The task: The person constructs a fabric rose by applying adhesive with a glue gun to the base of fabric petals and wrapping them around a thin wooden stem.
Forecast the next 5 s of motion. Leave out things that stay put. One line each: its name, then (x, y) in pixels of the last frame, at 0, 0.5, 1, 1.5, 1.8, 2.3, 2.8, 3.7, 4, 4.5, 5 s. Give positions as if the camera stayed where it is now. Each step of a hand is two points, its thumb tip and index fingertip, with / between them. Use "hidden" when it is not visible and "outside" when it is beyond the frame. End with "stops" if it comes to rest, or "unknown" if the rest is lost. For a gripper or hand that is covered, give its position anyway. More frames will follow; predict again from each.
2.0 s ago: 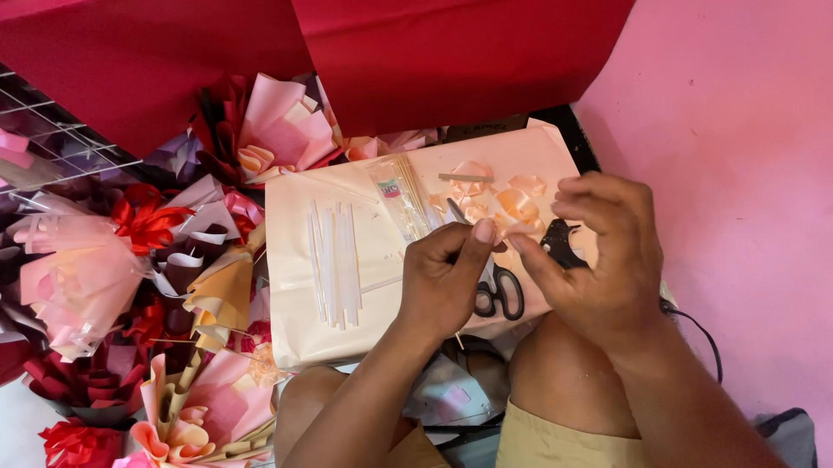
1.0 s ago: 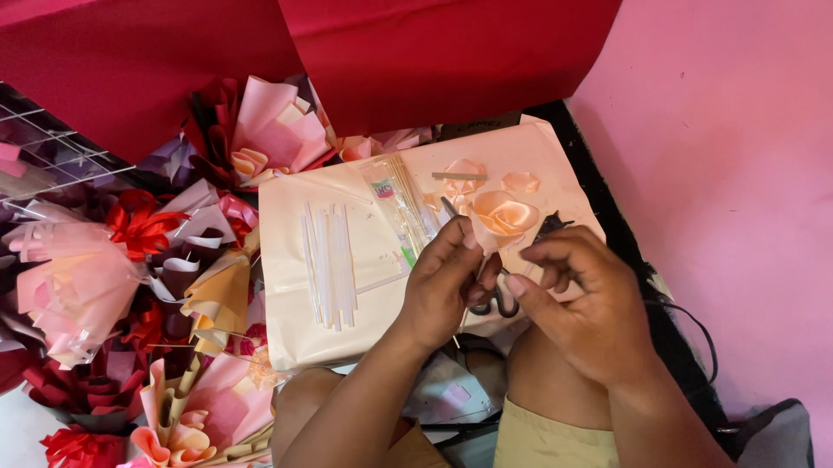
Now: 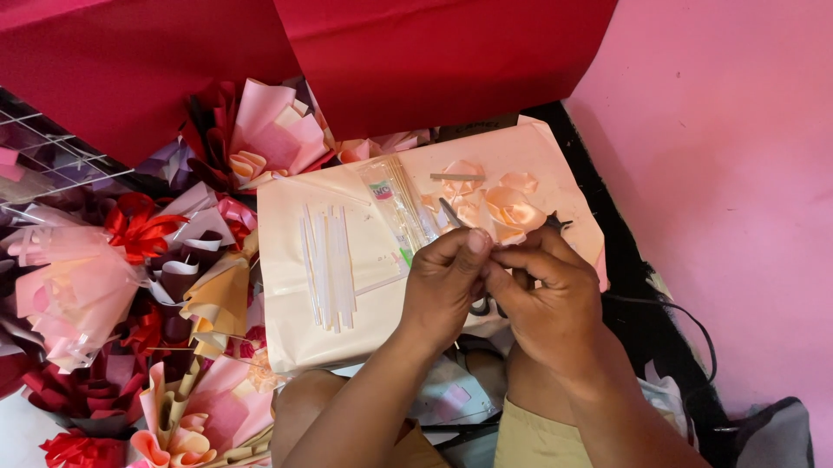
peach fabric rose on a wooden stem: (513, 214) (521, 243) (512, 316) (450, 280) (432, 254) (462, 263) (539, 285) (482, 266) (486, 215) (474, 142) (428, 158)
left hand: (481, 234)/(497, 252) (507, 264)/(507, 278) (476, 319)/(500, 309) (447, 293)/(465, 283) (451, 279)/(459, 267) (402, 264)/(473, 235) (408, 194)/(429, 255) (493, 290)/(490, 225) (489, 258)/(434, 172) (401, 201)/(439, 236) (433, 217)/(460, 212)
right hand: (480, 260)/(486, 254) (511, 295)/(538, 238) (536, 409)/(544, 336) (516, 309)/(528, 273) (453, 313)/(447, 304) (468, 293)/(475, 307) (508, 238)/(506, 213) (483, 259)/(472, 261) (472, 266)/(463, 284) (455, 270)/(432, 274) (498, 257)/(497, 242)

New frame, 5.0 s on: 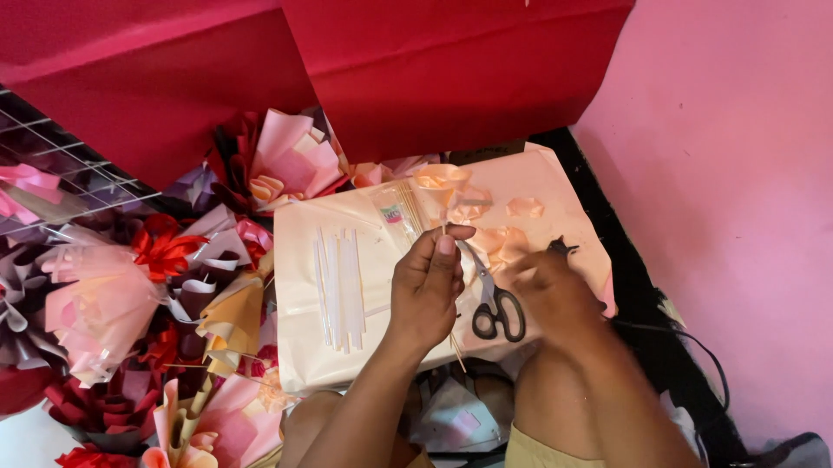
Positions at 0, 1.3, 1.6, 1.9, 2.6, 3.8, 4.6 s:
peach fabric rose on a wooden stem: (441, 183) (465, 208) (476, 210) (483, 211) (443, 196) (392, 198) (425, 202)
black hot glue gun: (558, 250) (576, 299) (527, 289) (525, 280) (576, 245) (547, 242) (547, 242)
peach fabric petal: hidden hidden hidden hidden hidden (453, 226) (473, 233)
left hand: (446, 239)/(472, 235) (456, 236)/(484, 284) (475, 240)/(495, 277) (478, 243)/(505, 280) (433, 224)/(464, 256) (422, 228)/(430, 236) (455, 247)/(453, 239)
right hand: (510, 278)/(508, 264) (569, 330)/(566, 277) (536, 326)/(560, 257) (535, 317)/(563, 246) (582, 269)/(602, 221) (479, 244)/(460, 227) (452, 242)/(456, 231)

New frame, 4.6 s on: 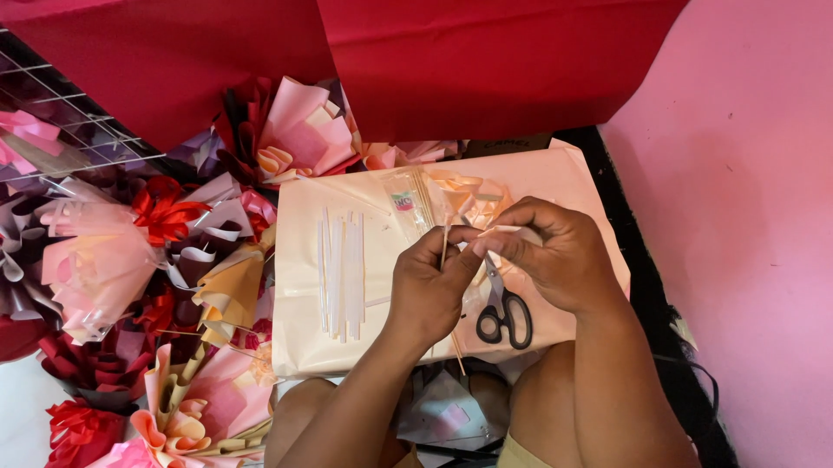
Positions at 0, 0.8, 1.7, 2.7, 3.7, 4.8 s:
peach fabric rose on a wooden stem: (454, 195) (505, 216) (514, 217) (453, 198) (477, 214) (510, 280)
peach fabric petal: (505, 235) (530, 240) (525, 240) (461, 254) (467, 237) (488, 306)
left hand: (482, 247)/(480, 238) (498, 256)/(500, 245) (490, 259)/(499, 243) (443, 235)/(454, 235) (454, 240)/(472, 262) (507, 301)/(497, 293)
right hand: (482, 243)/(487, 231) (507, 237)/(535, 209) (509, 251)/(528, 234) (441, 280)/(476, 254) (480, 246)/(490, 239) (534, 326)/(543, 310)

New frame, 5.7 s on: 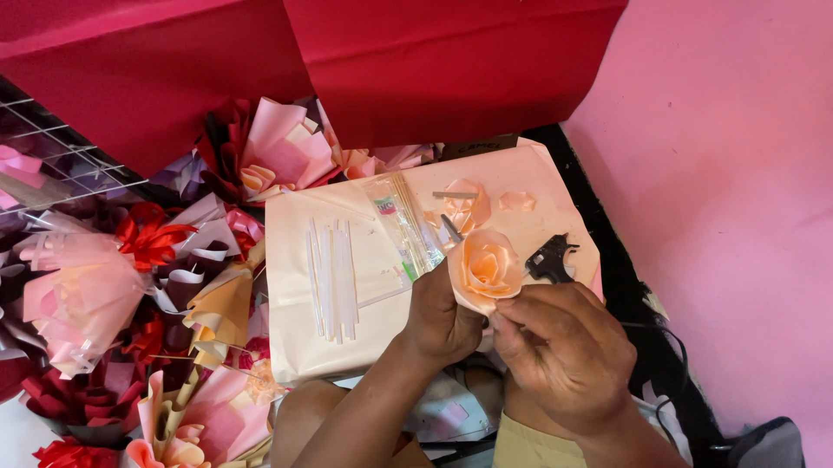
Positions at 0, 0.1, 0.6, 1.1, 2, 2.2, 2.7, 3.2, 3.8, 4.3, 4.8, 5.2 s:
peach fabric rose on a wooden stem: (485, 269) (486, 266) (487, 265) (476, 275) (481, 251) (486, 257) (476, 249) (487, 257) (500, 259) (500, 263) (507, 295) (502, 291)
black hot glue gun: (552, 259) (552, 259) (552, 259) (552, 259) (597, 333) (582, 321) (587, 256) (541, 270) stops
left hand: (485, 294)/(488, 283) (480, 296)/(482, 294) (475, 296)/(481, 298) (472, 303)/(480, 313) (468, 282)/(482, 270) (477, 282)/(491, 259) (464, 282)/(475, 273) (474, 285)/(485, 282) (483, 288)/(496, 280) (481, 285)/(477, 291) (480, 301)/(483, 311) (480, 297)/(498, 304)
right hand: (497, 316)/(510, 306) (500, 310)/(513, 300) (498, 312)/(512, 299) (593, 246)/(597, 220) (591, 377)/(587, 295) (583, 370)/(581, 285) (583, 280)/(574, 252) (525, 314)/(555, 242) (518, 287)/(525, 273) (518, 285)/(521, 282) (527, 295)/(495, 253) (502, 278)/(499, 274)

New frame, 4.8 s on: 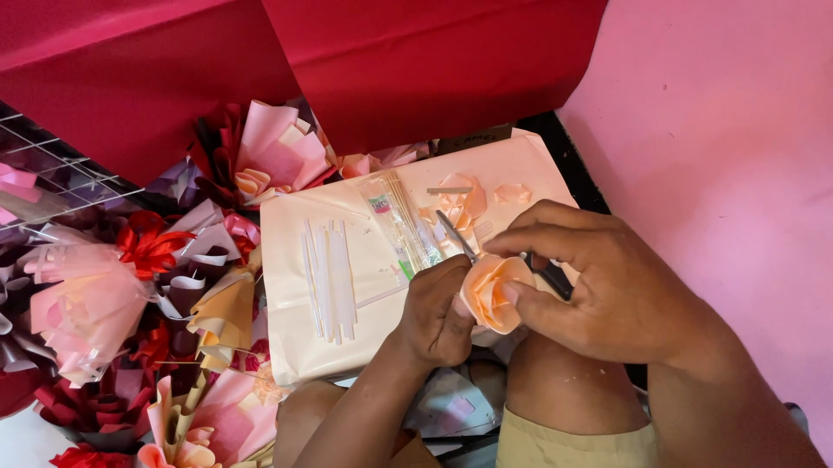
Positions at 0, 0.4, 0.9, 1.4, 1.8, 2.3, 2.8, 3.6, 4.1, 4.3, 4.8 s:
peach fabric rose on a wooden stem: (496, 291) (492, 287) (495, 282) (462, 253) (424, 203) (429, 198) (451, 214) (399, 192) (403, 196) (394, 194) (350, 198)
black hot glue gun: (552, 274) (552, 274) (552, 274) (552, 274) (552, 274) (533, 239) (390, 263) (520, 256) (489, 242) stops
peach fabric petal: hidden hidden hidden hidden hidden hidden hidden hidden (473, 200) (479, 228) (408, 237)
left hand: (467, 299)/(474, 307) (468, 294)/(489, 300) (471, 287)/(497, 301) (436, 269)/(451, 303) (405, 234)/(450, 245) (430, 218)/(457, 238) (451, 234)/(468, 254) (396, 213)/(424, 226) (397, 214)/(423, 229) (390, 212)/(415, 227) (395, 222)/(381, 229)
right hand: (516, 291)/(482, 249) (490, 274)/(488, 270) (494, 269)/(505, 265) (503, 307)/(480, 231) (536, 271)/(568, 226) (556, 266)/(560, 263) (510, 289)/(529, 219) (562, 282)/(571, 236) (481, 208)/(478, 197) (490, 235)/(487, 226) (418, 232)/(412, 221)

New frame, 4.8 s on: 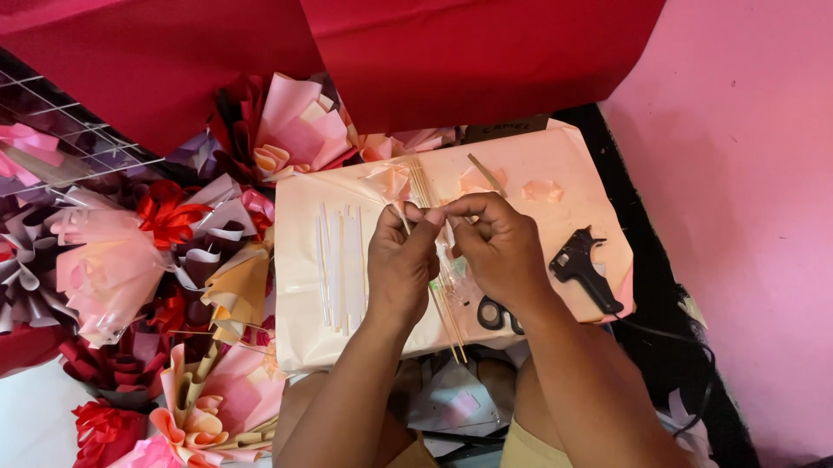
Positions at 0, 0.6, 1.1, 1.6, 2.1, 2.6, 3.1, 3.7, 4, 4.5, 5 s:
peach fabric rose on a wooden stem: (389, 183) (374, 174) (393, 180) (427, 189) (458, 196) (479, 203) (481, 206) (481, 207) (480, 206) (461, 200) (424, 204)
peach fabric petal: (445, 229) (414, 283) (439, 259) (473, 225) (499, 221) (502, 220) (496, 218) (498, 216) (495, 216) (465, 240) (401, 253)
left hand: (435, 212)/(419, 218) (401, 207)/(402, 209) (413, 214)/(418, 222) (452, 227)/(454, 225) (446, 221)/(472, 220) (465, 236)/(478, 234) (474, 239)/(480, 231) (472, 242)/(480, 240) (471, 242)/(482, 241) (443, 237)/(440, 268) (414, 233)/(454, 235)
right hand: (459, 225)/(453, 213) (442, 266)/(434, 247) (435, 272)/(432, 265) (462, 233)/(470, 232) (480, 226)/(495, 215) (488, 221)/(516, 195) (487, 228)/(504, 218) (486, 224)/(500, 220) (483, 229)/(501, 218) (573, 187)/(580, 193) (523, 219)/(509, 260)

